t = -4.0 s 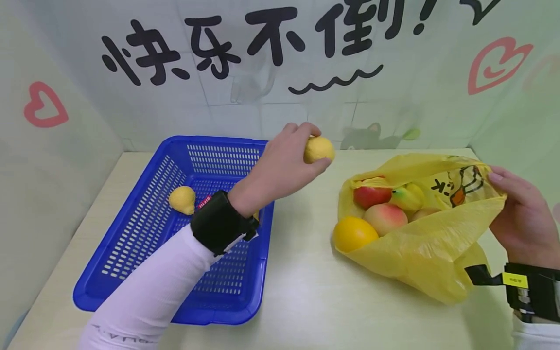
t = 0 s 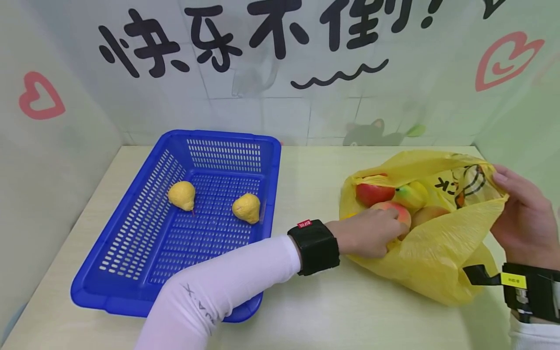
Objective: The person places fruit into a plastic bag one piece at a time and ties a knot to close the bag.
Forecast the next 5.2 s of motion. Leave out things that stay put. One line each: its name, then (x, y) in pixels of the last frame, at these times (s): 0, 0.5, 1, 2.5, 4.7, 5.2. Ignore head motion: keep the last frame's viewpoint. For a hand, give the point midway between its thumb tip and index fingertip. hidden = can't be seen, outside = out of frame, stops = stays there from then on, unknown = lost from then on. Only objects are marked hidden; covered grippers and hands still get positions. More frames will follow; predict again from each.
yellow pear: (182, 194) (182, 194) (182, 194) (199, 205) (397, 173) (417, 189)
left hand: (386, 240) (380, 211) (279, 149) (208, 204) (396, 172) (414, 189)

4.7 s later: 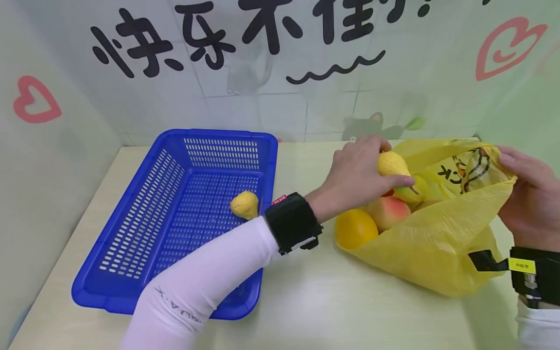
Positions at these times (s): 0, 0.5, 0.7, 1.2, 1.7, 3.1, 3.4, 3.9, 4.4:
yellow pear: (393, 167) (414, 183) (422, 191) (431, 203) hidden (422, 217) stops
left hand: (393, 167) (412, 184) (419, 189) (419, 206) (424, 214) (412, 215) (395, 190) (307, 153) (251, 202)

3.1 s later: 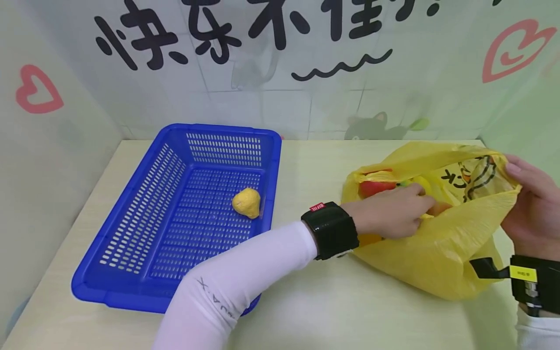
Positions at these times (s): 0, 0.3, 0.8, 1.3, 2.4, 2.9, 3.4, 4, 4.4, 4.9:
yellow pear: (247, 202) (247, 202) (247, 202) (246, 205) (235, 219) (230, 216) (228, 190) (260, 159) (312, 146) (366, 150)
left hand: (416, 217) (400, 192) (311, 151) (253, 200) (242, 217) (238, 211) (239, 179) (258, 149) (305, 138) (362, 143)

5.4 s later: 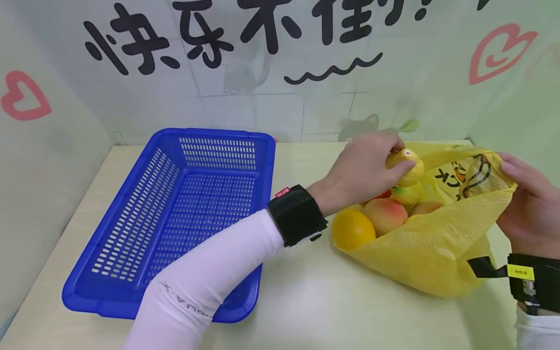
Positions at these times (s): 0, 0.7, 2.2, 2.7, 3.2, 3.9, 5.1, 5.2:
yellow pear: (405, 167) (430, 194) (426, 206) stops
yellow plastic bag: (429, 224) (431, 224) (427, 227) (427, 227) (426, 227) (426, 228) (416, 229) (413, 229)
left hand: (397, 162) (420, 192) (406, 202) (403, 206) (402, 204) (384, 184) (327, 170) (328, 172)

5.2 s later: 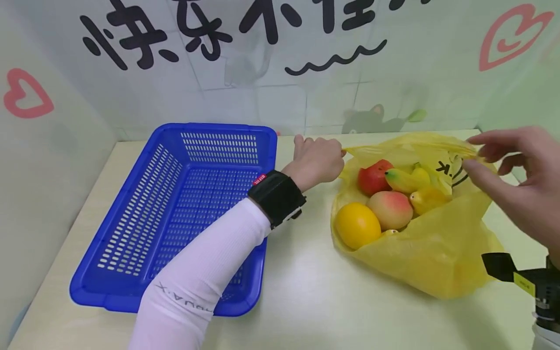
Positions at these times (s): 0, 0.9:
right hand: (443, 161) (414, 241)

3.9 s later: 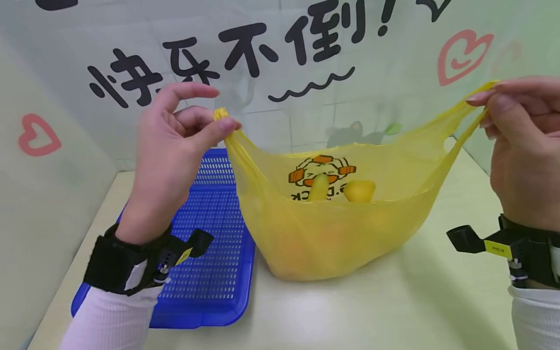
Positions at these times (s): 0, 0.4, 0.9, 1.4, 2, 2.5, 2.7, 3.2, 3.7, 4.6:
yellow plastic bag: (337, 219) (333, 218) (331, 218) (327, 216) (327, 214) (333, 217) (335, 216) (336, 205) (334, 217) (332, 222)
left hand: (227, 112) (227, 117) (221, 124) (213, 122) (214, 146) (271, 190) (268, 174) (259, 145) (279, 152) (330, 149)
right hand: (478, 98) (456, 101) unknown

